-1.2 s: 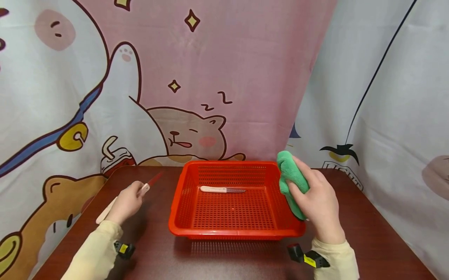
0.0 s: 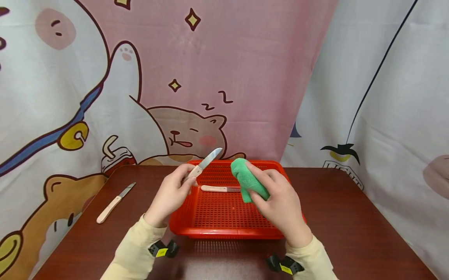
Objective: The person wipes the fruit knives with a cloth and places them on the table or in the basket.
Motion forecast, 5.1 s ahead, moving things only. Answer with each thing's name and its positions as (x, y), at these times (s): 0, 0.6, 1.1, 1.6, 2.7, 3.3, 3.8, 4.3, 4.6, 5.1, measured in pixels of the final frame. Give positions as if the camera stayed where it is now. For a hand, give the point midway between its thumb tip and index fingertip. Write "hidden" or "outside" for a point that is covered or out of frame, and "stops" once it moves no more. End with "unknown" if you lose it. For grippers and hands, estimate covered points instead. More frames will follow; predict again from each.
green cloth: (246, 179) (230, 185) (234, 182) (250, 174) (248, 179) (233, 188) (235, 184) (245, 177) (251, 174) (257, 172)
fruit knife with pale handle: (201, 166) (224, 170) (222, 175) (222, 178) stops
left hand: (201, 176) (223, 181) (224, 185) stops
right hand: (255, 178) (237, 185) (242, 183) (258, 174) (255, 179) (240, 189) (243, 185) (253, 177) (258, 174) (264, 171)

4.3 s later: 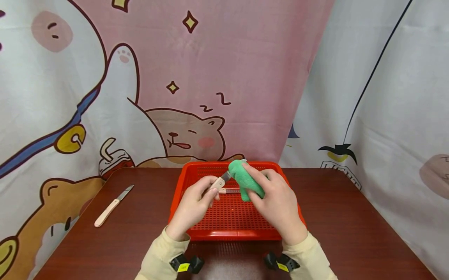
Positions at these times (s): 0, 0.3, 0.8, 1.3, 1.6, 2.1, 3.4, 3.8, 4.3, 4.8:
green cloth: (244, 178) (250, 176) (255, 173) (267, 170) (271, 170) (241, 179) (241, 178) (251, 175) (263, 174) (265, 174)
right hand: (251, 178) (257, 175) (262, 172) (273, 167) (276, 167) (251, 180) (249, 179) (259, 174) (269, 172) (271, 172)

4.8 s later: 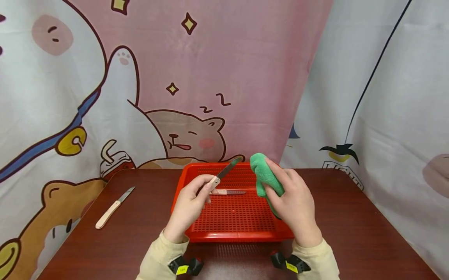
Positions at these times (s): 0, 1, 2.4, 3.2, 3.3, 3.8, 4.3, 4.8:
green cloth: (265, 175) (249, 181) (257, 177) (275, 175) (277, 174) (258, 177) (244, 185) (244, 185)
fruit knife with pale handle: (217, 178) (226, 174) (228, 176) (226, 175) (226, 175) (227, 175) (230, 174) (231, 176)
right hand: (270, 173) (256, 181) (265, 177) (282, 171) (284, 171) (266, 178) (252, 186) (251, 186)

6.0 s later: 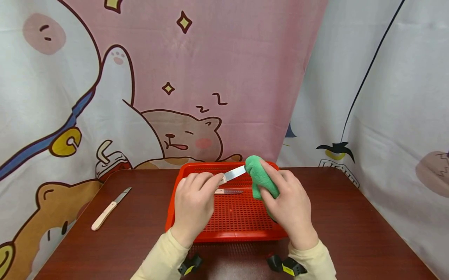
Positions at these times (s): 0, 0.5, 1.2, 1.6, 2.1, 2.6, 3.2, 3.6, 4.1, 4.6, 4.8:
green cloth: (260, 177) (269, 174) (243, 184) (239, 187) (241, 185) (246, 182) (261, 177) (286, 175) (300, 174) stops
fruit knife with pale handle: (226, 177) (225, 177) (223, 177) (225, 176) (226, 178) (226, 178) (226, 177) (223, 173) (231, 172) (230, 180) (231, 187)
left hand: (223, 179) (221, 179) (221, 178) (223, 178) (225, 179) (225, 179) (227, 178) (225, 175) (232, 176) (233, 181) (233, 188)
right hand: (267, 174) (276, 171) (251, 184) (246, 187) (248, 186) (255, 182) (269, 175) (292, 169) (306, 166) stops

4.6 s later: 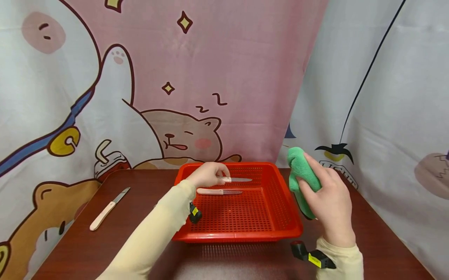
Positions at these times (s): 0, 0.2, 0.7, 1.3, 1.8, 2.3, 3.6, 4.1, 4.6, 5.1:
fruit knife with pale handle: (230, 180) (230, 187) (229, 194) (224, 197) stops
left hand: (232, 182) (232, 189) (233, 195) (232, 189) (231, 175) (217, 160) (137, 189) (122, 201) (112, 210) (109, 214)

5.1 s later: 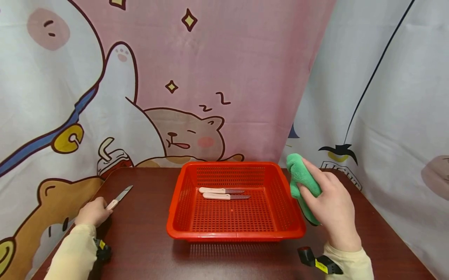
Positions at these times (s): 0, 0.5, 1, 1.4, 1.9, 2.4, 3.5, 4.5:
green cloth: (301, 180) (302, 180) (299, 181) (295, 179) (280, 176) (253, 176) (229, 185) (254, 169)
fruit knife with pale handle: (114, 202) (117, 197) (120, 189) (123, 182) (145, 166) (173, 163) (216, 176) (219, 178)
right hand: (308, 173) (308, 173) (306, 174) (300, 172) (286, 172) (260, 176) (235, 184) (260, 167)

